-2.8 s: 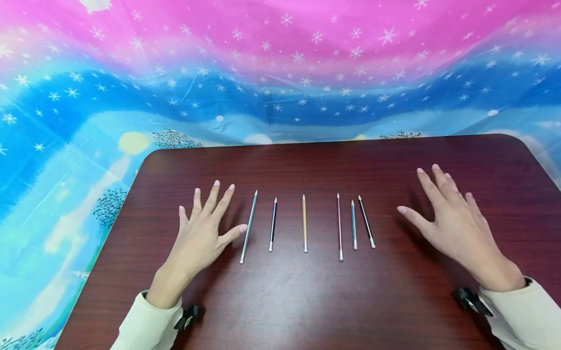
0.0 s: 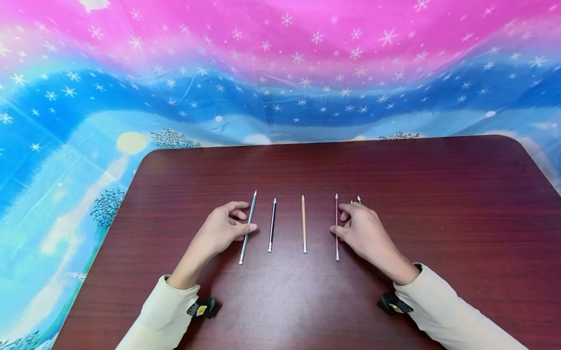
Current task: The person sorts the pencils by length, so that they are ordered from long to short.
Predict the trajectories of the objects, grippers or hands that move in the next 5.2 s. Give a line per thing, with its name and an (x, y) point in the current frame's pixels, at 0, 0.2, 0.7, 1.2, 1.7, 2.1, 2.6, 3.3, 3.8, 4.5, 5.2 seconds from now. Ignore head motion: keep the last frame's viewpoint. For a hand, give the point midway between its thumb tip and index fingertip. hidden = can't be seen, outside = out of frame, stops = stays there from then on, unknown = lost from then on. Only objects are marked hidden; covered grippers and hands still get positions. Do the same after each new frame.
teal pencil: (248, 227) (248, 228) (250, 228) (251, 228) (251, 228) (251, 228) (252, 227) (252, 225) (250, 216) (251, 190) (253, 176)
pink pencil: (337, 227) (336, 227) (334, 226) (334, 226) (333, 226) (333, 226) (333, 224) (333, 224) (332, 221) (333, 217) (334, 215)
left hand: (255, 217) (257, 218) (258, 218) (260, 218) (259, 218) (259, 218) (258, 216) (256, 214) (253, 207) (254, 179) (257, 167)
right hand: (338, 220) (337, 222) (335, 220) (333, 220) (334, 216) (334, 215) (335, 216) (335, 213) (333, 209) stops

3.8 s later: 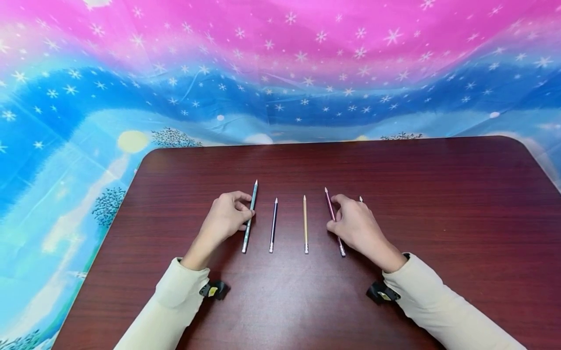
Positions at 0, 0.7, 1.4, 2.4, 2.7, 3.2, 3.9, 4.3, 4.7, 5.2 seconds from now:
teal pencil: (251, 217) (252, 190) (254, 176) (257, 174) stops
pink pencil: (334, 222) (335, 218) (335, 216) (336, 217) (336, 217) (336, 217) (334, 215) (334, 214) (328, 211) (303, 193)
left hand: (254, 207) (256, 179) (258, 166) stops
right hand: (335, 210) (335, 206) (336, 206) (337, 207) (337, 207) (336, 207) (336, 204) (336, 204) (329, 199) (304, 183)

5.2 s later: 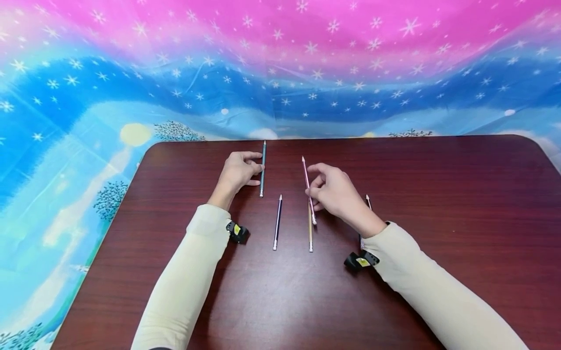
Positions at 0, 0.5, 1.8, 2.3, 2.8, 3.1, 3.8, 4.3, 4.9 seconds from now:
pink pencil: (309, 191) (284, 175) (273, 172) stops
right hand: (310, 180) (286, 165) (276, 160) (275, 163) stops

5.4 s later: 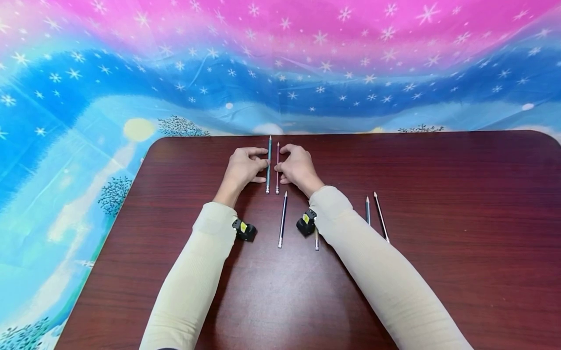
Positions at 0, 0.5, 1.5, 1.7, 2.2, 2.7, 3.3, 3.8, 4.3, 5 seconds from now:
yellow pencil: (316, 239) (316, 239) (316, 239) (316, 239) (316, 239) (316, 239) (312, 222) (310, 221) (315, 221) (314, 220)
left hand: (271, 155) (272, 155) (262, 165) (260, 175) (268, 201) (289, 212) (297, 214) stops
right hand: (279, 159) (279, 159) (291, 163) (299, 169) (317, 191) (321, 208) (316, 211) stops

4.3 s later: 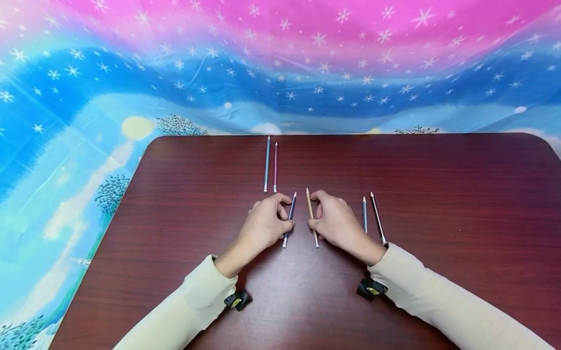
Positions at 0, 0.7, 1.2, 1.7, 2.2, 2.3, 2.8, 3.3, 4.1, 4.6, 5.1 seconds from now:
yellow pencil: (312, 218) (312, 217) (314, 216) (314, 215) (308, 213) (307, 212) (302, 205) (298, 187) (292, 172) (285, 168) (284, 168)
dark blue patterned pencil: (290, 220) (290, 219) (290, 218) (288, 218) (280, 217) (279, 217) (272, 212) (268, 207) (264, 202) stops
left hand: (296, 213) (298, 212) (293, 213) (291, 213) (283, 210) (282, 209) (276, 205) (271, 200) (266, 195) stops
right hand: (315, 210) (314, 209) (315, 208) (315, 207) (311, 206) (311, 205) (308, 197) (303, 182) (293, 164) (290, 160) (288, 159)

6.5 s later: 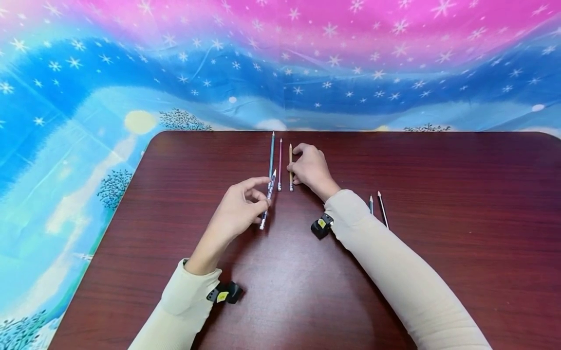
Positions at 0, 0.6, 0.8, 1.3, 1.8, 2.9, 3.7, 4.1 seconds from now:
dark blue patterned pencil: (268, 199) (269, 199) (269, 199) (268, 198) (269, 199) (268, 198) (272, 200) (277, 190)
left hand: (272, 191) (272, 191) (272, 191) (272, 191) (271, 191) (271, 191) (276, 191) (279, 181)

